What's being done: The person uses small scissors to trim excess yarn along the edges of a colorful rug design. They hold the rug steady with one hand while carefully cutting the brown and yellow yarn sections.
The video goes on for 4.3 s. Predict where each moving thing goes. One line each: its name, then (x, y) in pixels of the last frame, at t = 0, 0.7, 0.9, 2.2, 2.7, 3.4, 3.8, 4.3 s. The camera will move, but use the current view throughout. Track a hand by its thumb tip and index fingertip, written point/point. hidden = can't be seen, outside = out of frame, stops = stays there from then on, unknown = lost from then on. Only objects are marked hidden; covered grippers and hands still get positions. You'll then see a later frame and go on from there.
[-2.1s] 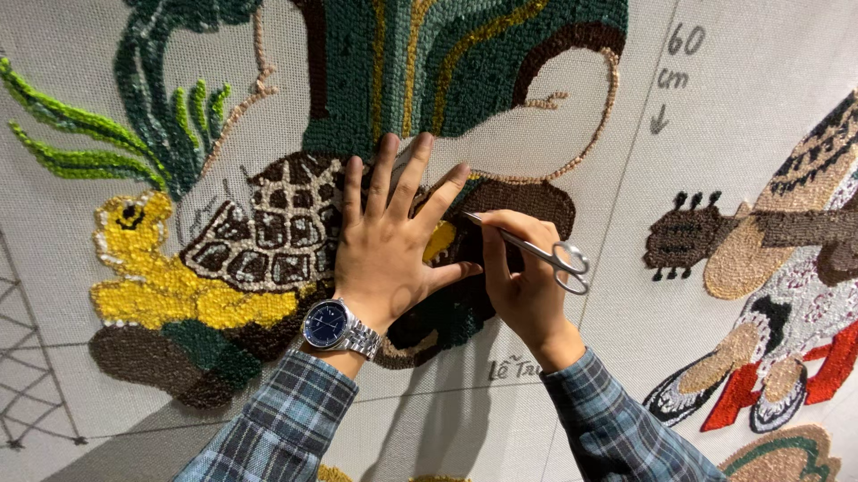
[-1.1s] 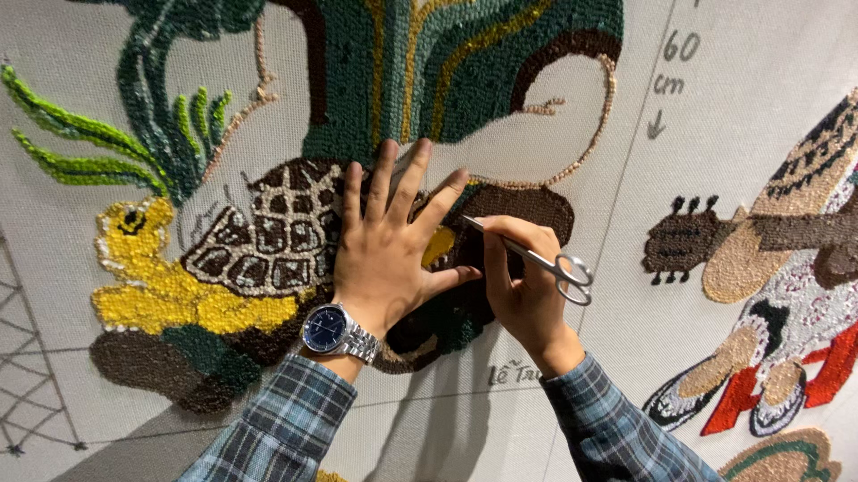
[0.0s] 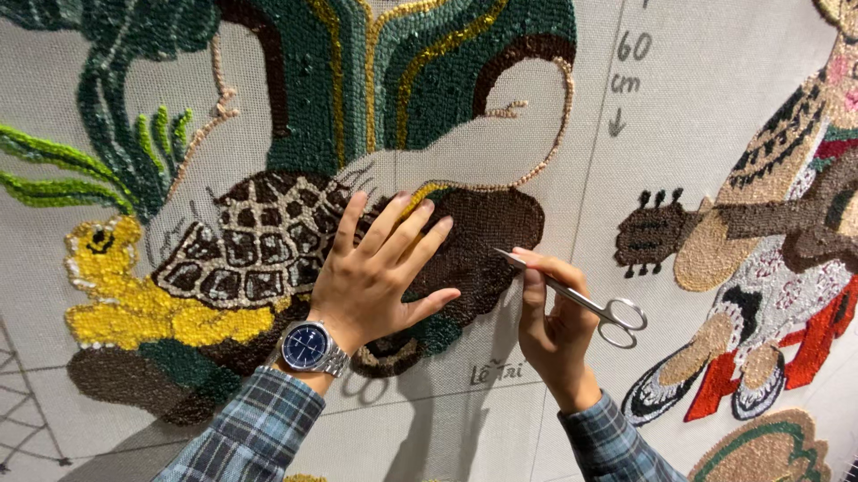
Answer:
small silver scissors: (574, 296) (566, 307) (533, 311) (486, 288) (487, 288) (504, 294) (495, 289) (483, 284)
left hand: (457, 295)/(446, 220) (459, 368)/(460, 292) (451, 369)/(451, 294) (452, 352)/(440, 281) (453, 351)/(436, 279) (454, 342)/(434, 271) stops
right hand: (528, 279)/(530, 261) (523, 293)/(522, 276) (489, 296)/(489, 279) (449, 273)/(449, 261) (452, 275)/(451, 264) (463, 278)/(462, 265) (455, 277)/(454, 266) (447, 270)/(447, 261)

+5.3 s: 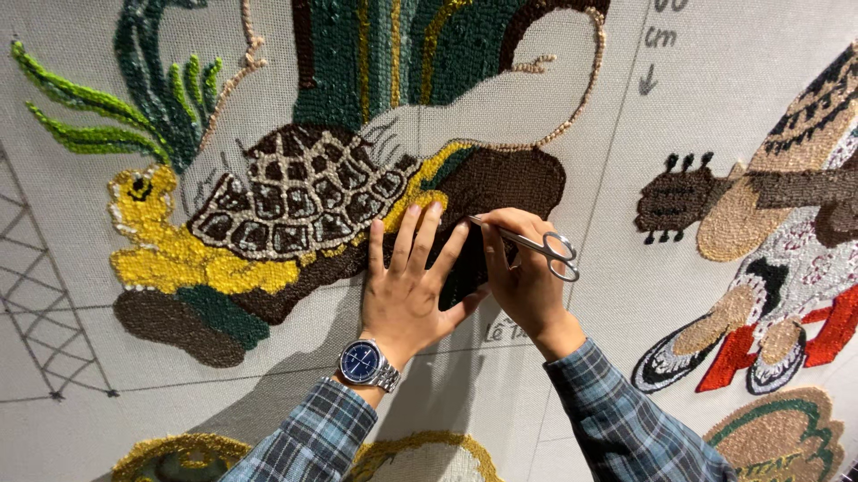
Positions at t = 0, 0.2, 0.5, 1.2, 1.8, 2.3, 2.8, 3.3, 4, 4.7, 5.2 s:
small silver scissors: (527, 242) (537, 246) (570, 255) (524, 245) (516, 252) (523, 250) stops
right hand: (485, 228)/(486, 217) (493, 231)/(496, 218) (523, 238)/(523, 220) (485, 227)/(484, 214) (475, 235)/(474, 223) stops

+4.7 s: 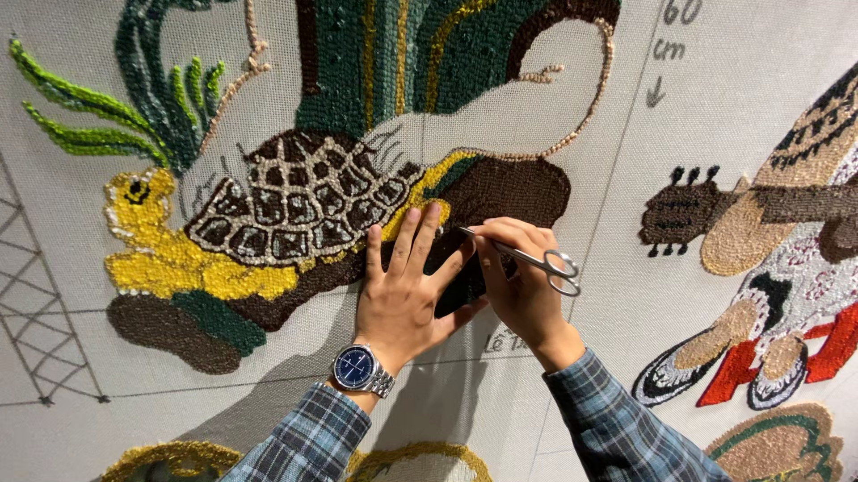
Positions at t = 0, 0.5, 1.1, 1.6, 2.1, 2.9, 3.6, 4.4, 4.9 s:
small silver scissors: (523, 257) (522, 258) (518, 255) (513, 256) (556, 244) (644, 205) (658, 204) (625, 187) (606, 181)
left hand: (483, 304)/(470, 243) (484, 303)/(475, 236) (483, 306)/(469, 239) (482, 304)/(469, 239) (484, 314)/(464, 227) (523, 245)/(517, 166) (542, 212)/(533, 138) (536, 197)/(523, 130) (534, 197)/(522, 123)
right hand: (480, 244)/(479, 230) (476, 241)/(475, 230) (471, 241)/(473, 229) (470, 239)/(469, 226) (510, 234)/(504, 220) (600, 203)/(596, 195) (608, 190)/(606, 171) (576, 167)/(577, 153) (557, 159)/(561, 145)

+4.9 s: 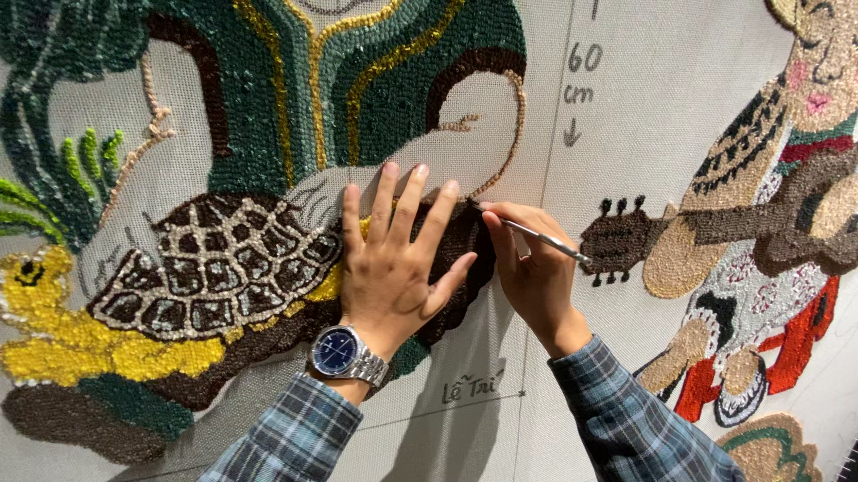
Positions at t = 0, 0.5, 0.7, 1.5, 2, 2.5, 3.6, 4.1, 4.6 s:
small silver scissors: (536, 234) (540, 233) (553, 244) (550, 238) (550, 240) (543, 239) (548, 247) (529, 232) (525, 231)
left hand: (474, 255)/(451, 187) (467, 255)/(446, 185) (467, 255)/(444, 185) (462, 253)/(439, 185) (464, 253)/(441, 185) (464, 252)/(440, 186) (452, 266)/(431, 180) stops
right hand: (487, 218)/(490, 204) (497, 222)/(498, 208) (507, 225)/(506, 211) (504, 222)/(504, 209) (503, 224)/(502, 210) (499, 224)/(499, 210) (500, 230)/(501, 215) (478, 218)/(478, 204) (476, 218)/(476, 204)

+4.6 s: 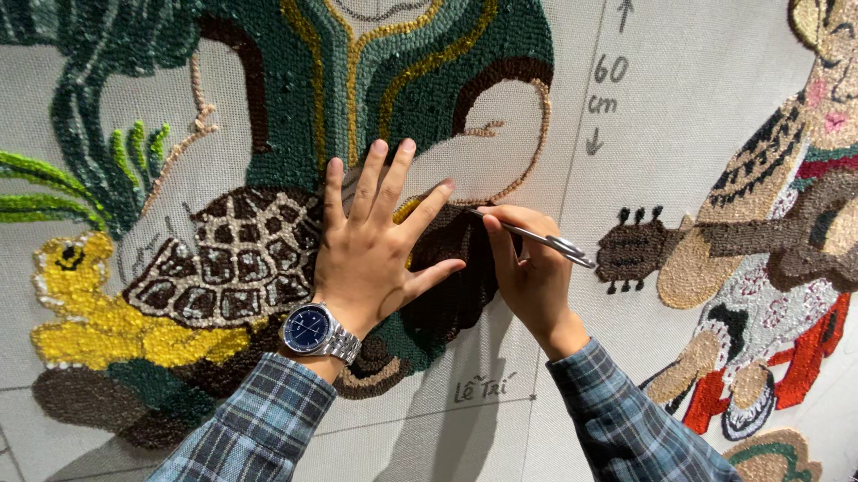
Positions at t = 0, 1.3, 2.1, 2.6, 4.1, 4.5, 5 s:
small silver scissors: (536, 237) (539, 236) (543, 251) (524, 243) (548, 251) (539, 251) (534, 250)
left hand: (464, 265)/(449, 185) (469, 268)/(443, 168) (466, 266)/(430, 169) (465, 264)/(432, 170) (465, 266)/(452, 178) (467, 266)/(456, 185) (464, 264)/(454, 187)

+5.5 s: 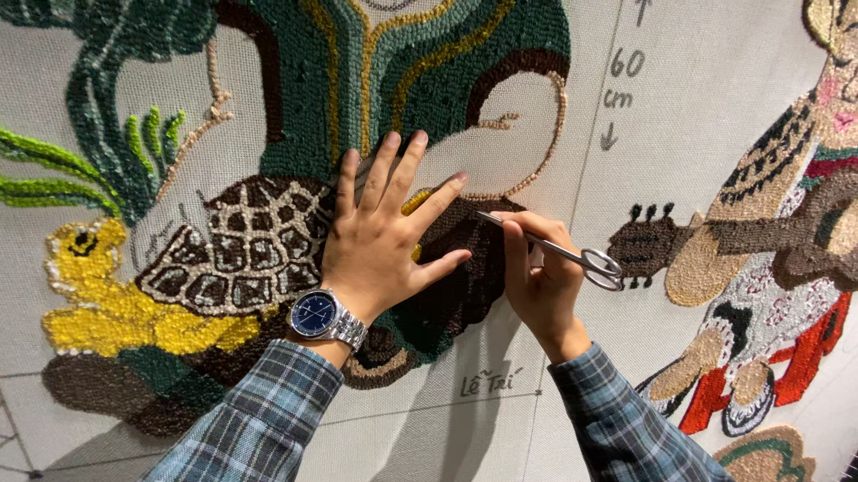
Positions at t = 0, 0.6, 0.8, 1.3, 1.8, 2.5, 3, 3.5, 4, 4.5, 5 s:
small silver scissors: (555, 249) (552, 246) (552, 244) (537, 237) (549, 243) (553, 246) (546, 241) (545, 236) (543, 243) (534, 257) (517, 250)
right hand: (506, 226)/(506, 213) (502, 223)/(501, 212) (505, 224)/(503, 213) (491, 219)/(490, 210) (499, 223)/(496, 214) (505, 224)/(503, 213) (497, 219)/(495, 211) (495, 215)/(496, 209) (495, 219)/(494, 213) (486, 233)/(485, 225) (466, 225)/(466, 217)

